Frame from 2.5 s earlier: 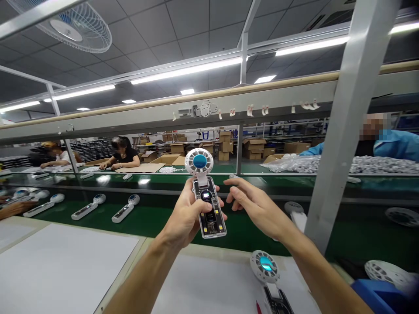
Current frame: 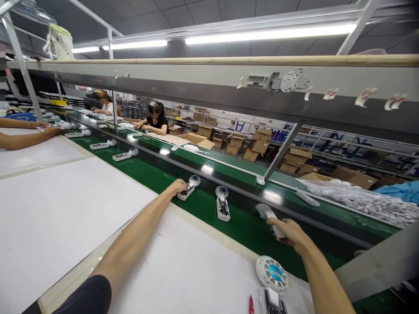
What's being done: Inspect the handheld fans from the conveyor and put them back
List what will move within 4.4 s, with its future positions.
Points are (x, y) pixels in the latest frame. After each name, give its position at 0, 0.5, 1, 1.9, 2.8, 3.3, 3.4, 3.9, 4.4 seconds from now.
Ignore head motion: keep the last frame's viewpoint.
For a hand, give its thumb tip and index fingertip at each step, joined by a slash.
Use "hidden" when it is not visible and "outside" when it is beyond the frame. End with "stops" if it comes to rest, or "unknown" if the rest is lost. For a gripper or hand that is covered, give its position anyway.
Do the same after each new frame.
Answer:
white handheld fan: (189, 188) (179, 183) (171, 178) (155, 164) stops
white handheld fan: (223, 203) (223, 203) (223, 203) (193, 186) (262, 159) (263, 162) (261, 162) (253, 160) (250, 168)
white handheld fan: hidden (265, 216) (258, 217) (245, 210) (301, 181) (288, 181) (287, 181) stops
left hand: (191, 186)/(188, 187) (183, 182)/(180, 181) (173, 177)/(168, 175) (198, 186)/(195, 184) (253, 179)/(244, 154) (255, 184)/(246, 154) (256, 185)/(247, 155) (257, 181)/(243, 153) (257, 186)/(243, 158)

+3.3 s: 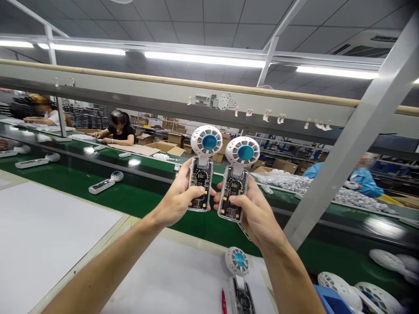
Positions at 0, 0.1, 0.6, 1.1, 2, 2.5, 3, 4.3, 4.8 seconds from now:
white handheld fan: (203, 168) (203, 169) (199, 167) (201, 173) (201, 177) (156, 178) (159, 195) (169, 206) (169, 206)
white handheld fan: (236, 178) (236, 178) (236, 179) (234, 178) (236, 179) (258, 209) (309, 220) (190, 214) (190, 214)
white handheld fan: (244, 230) (244, 230) (244, 230) (244, 230) (244, 230) (244, 230) (244, 230) (162, 193) (157, 180)
left hand: (208, 186)/(202, 161) (208, 186)/(202, 161) (208, 183)/(199, 160) (209, 188)/(200, 164) (213, 187)/(206, 171) (177, 167)/(169, 170) (190, 184)/(180, 182) (170, 200)/(159, 195) (162, 182)/(162, 179)
right hand: (227, 194)/(231, 171) (227, 194)/(231, 171) (229, 198)/(230, 171) (229, 195)/(230, 170) (229, 195)/(231, 172) (250, 190)/(240, 192) (257, 198)/(258, 187) (238, 203)/(241, 201) unknown

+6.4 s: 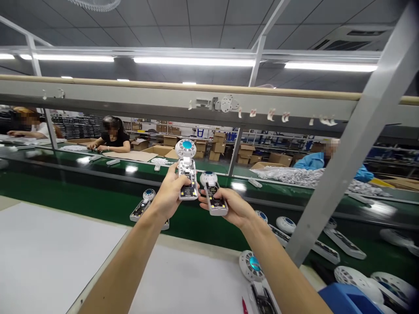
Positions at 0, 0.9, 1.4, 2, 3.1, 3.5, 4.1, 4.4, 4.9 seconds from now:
white handheld fan: (187, 170) (207, 177) (208, 177) (208, 177) (199, 174) (200, 174) (200, 174) (201, 173) (196, 189)
white handheld fan: (213, 194) (266, 189) (268, 190) (262, 190) (247, 203) (244, 205) (229, 219) (218, 216) (218, 216)
white handheld fan: hidden hidden (216, 225) (216, 225) (216, 225) (216, 225) (216, 225) (207, 221) hidden
left hand: (193, 181)/(188, 164) (211, 194)/(207, 173) (217, 196)/(209, 171) (217, 196)/(208, 170) (207, 190)/(199, 166) (209, 193)/(200, 168) (209, 191)/(198, 166) (211, 191)/(199, 166) (207, 179)/(195, 175)
right hand: (212, 197)/(205, 188) (237, 200)/(230, 178) (235, 204)/(228, 180) (234, 200)/(226, 178) unknown

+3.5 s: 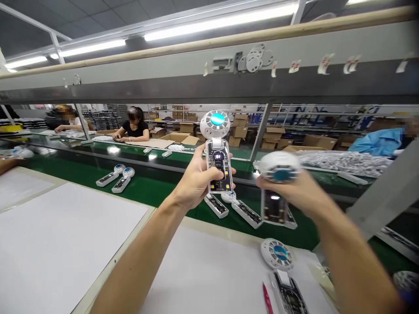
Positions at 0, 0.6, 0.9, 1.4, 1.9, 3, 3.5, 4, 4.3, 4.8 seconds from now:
white handheld fan: (217, 152) (224, 141) hidden hidden hidden (140, 173) stops
white handheld fan: (277, 188) (253, 204) (239, 200) stops
white handheld fan: (215, 205) (215, 205) (215, 205) (215, 205) (215, 205) (180, 165) hidden (293, 127) hidden (287, 131)
white handheld fan: (242, 209) (242, 209) (226, 204) hidden outside outside (375, 140) (301, 147) (289, 150) (298, 152)
left hand: (229, 174)/(218, 147) (229, 172)/(216, 144) (232, 172)/(217, 145) (227, 158)/(212, 155) unknown
right hand: (255, 184)/(258, 180) (232, 200)/(234, 197) (219, 210)/(222, 208) (240, 183)/(244, 176) (295, 165)/(308, 158) (305, 162)/(301, 150) (288, 170)/(284, 149) (262, 172)/(265, 145) (260, 175)/(259, 148) (266, 175)/(264, 142)

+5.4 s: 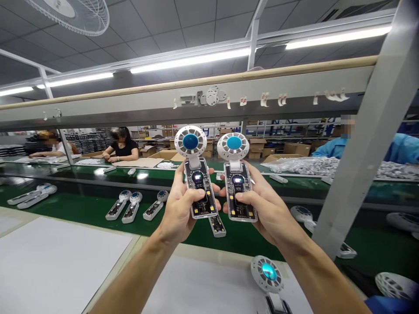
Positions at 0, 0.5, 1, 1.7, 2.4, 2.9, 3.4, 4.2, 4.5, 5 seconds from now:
white handheld fan: (198, 172) (177, 200) (199, 200) (171, 214) stops
white handheld fan: (238, 177) (268, 183) (268, 189) (239, 228) (202, 222) stops
white handheld fan: (155, 205) (155, 205) (155, 205) (155, 205) (120, 195) hidden (206, 166) (196, 162) (198, 165) (201, 168)
white handheld fan: (217, 224) (217, 224) (217, 224) (217, 224) (152, 206) (176, 166) (264, 151) (237, 157) stops
left hand: (207, 189)/(198, 164) (190, 177)/(182, 180) (216, 190)/(211, 191) (178, 198)/(174, 194) (142, 196)/(141, 197) (170, 167)/(174, 162) (206, 189)/(212, 175) (208, 187)/(199, 164) (211, 196)/(200, 164) (214, 192)/(204, 164)
right hand: (233, 192)/(232, 160) (254, 184)/(257, 180) (247, 186)/(251, 180) (240, 214)/(247, 216) (158, 211)/(161, 211) (212, 187)/(209, 176) (241, 183)/(241, 165) (239, 185)/(236, 159) (238, 189)/(236, 156) (236, 184)/(235, 155)

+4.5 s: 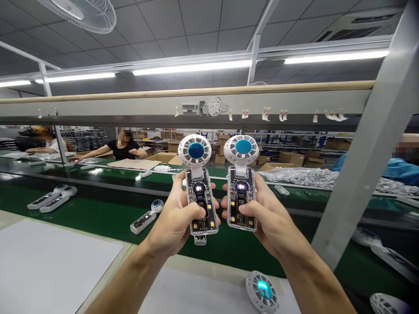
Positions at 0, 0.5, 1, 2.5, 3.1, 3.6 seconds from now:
white handheld fan: (199, 184) (203, 187) (201, 188) (183, 213) (174, 223) (159, 223)
white handheld fan: (242, 183) (242, 184) (241, 184) (217, 210) (223, 196) (221, 196)
left hand: (209, 211)/(199, 174) (213, 207)/(203, 174) (214, 209)/(201, 175) (197, 202)/(192, 201) (172, 212)/(166, 210) unknown
right hand: (236, 204)/(235, 168) (235, 199)/(235, 167) (236, 200)/(233, 170) (218, 202)/(210, 201) (222, 201)/(221, 190) (222, 202)/(220, 187)

